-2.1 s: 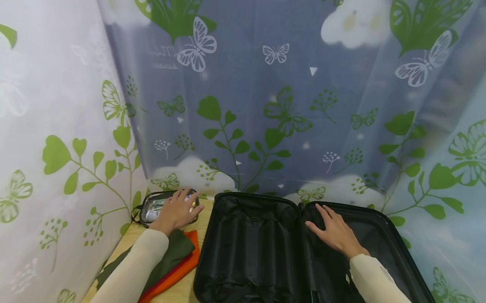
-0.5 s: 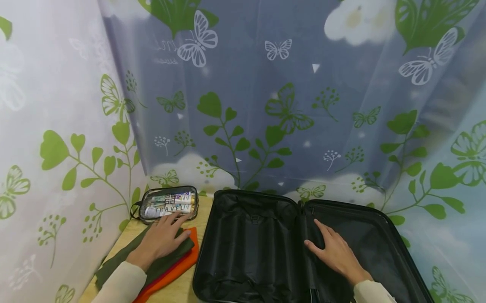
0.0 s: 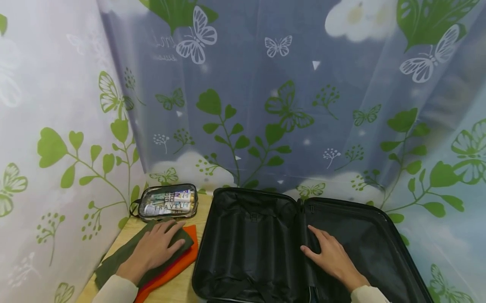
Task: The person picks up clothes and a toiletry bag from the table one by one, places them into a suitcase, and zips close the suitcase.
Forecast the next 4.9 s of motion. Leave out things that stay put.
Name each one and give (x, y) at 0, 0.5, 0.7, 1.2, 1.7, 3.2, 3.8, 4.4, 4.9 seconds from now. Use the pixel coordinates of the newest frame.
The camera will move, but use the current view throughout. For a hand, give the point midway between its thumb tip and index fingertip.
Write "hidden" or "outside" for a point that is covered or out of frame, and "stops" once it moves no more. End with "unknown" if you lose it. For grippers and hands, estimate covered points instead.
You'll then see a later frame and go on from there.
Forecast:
dark green folded garment: (144, 253) (144, 253) (144, 253) (144, 253) (147, 246) (165, 223) (196, 219) (224, 223) (244, 230)
left hand: (189, 228) (183, 239) (180, 246) (174, 251) (166, 251) (166, 203) (196, 196) (226, 198) (243, 208)

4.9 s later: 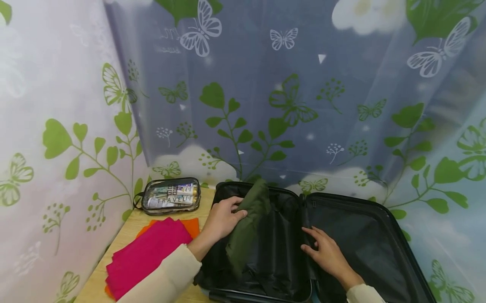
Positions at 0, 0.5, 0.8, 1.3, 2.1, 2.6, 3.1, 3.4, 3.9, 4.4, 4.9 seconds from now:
dark green folded garment: (248, 224) (257, 224) (259, 224) (256, 227) (234, 239) stops
left hand: (246, 203) (253, 203) (255, 202) (252, 205) (228, 201) (220, 208) (203, 213) (195, 218) (183, 231) (177, 242) (177, 248)

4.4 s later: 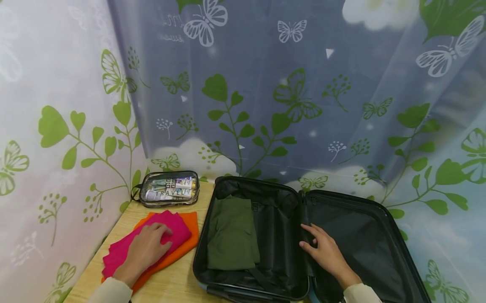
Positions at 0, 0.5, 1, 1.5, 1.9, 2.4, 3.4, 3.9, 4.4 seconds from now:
bright pink folded garment: (145, 246) (145, 246) (145, 246) (148, 237) (153, 230) (163, 219) (173, 217) (190, 206) (206, 203)
left hand: (176, 236) (175, 242) (171, 239) (165, 235) (162, 229) (163, 217) (180, 193) (195, 183) (212, 180)

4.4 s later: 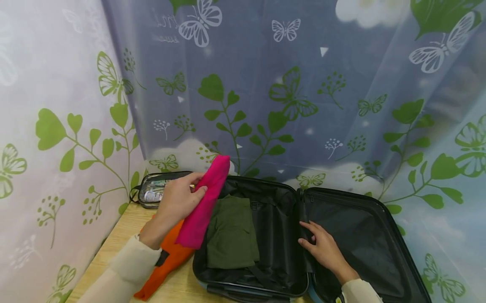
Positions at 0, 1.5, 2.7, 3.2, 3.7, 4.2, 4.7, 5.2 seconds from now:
bright pink folded garment: (204, 202) (250, 221) (243, 231) (230, 227) stops
left hand: (209, 179) (252, 197) (243, 201) (224, 203) (209, 208) (199, 216) (196, 226) (192, 234)

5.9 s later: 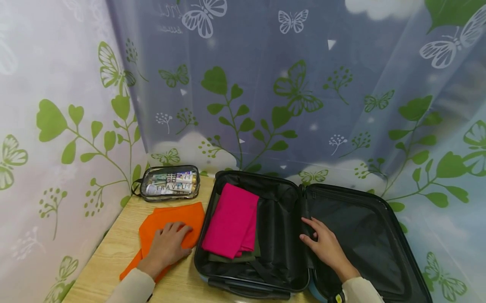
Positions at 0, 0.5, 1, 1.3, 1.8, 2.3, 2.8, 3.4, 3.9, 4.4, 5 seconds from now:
orange folded garment: (163, 238) (163, 235) (163, 233) (167, 234) (177, 224) (185, 211) (201, 203) (229, 208) (245, 215) (253, 221) (248, 222)
left hand: (195, 234) (189, 230) (183, 226) (180, 215) (181, 198) (186, 185) (201, 176) (228, 182) (243, 189) (252, 195) (246, 196)

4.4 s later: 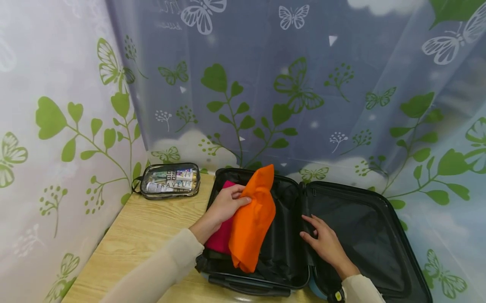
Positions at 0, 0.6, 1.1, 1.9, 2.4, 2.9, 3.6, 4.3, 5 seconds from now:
orange folded garment: (252, 220) (247, 220) (242, 220) (236, 221) stops
left hand: (251, 193) (246, 194) (236, 191) (204, 192) (196, 194) (190, 193) (180, 193) (168, 192) (155, 188)

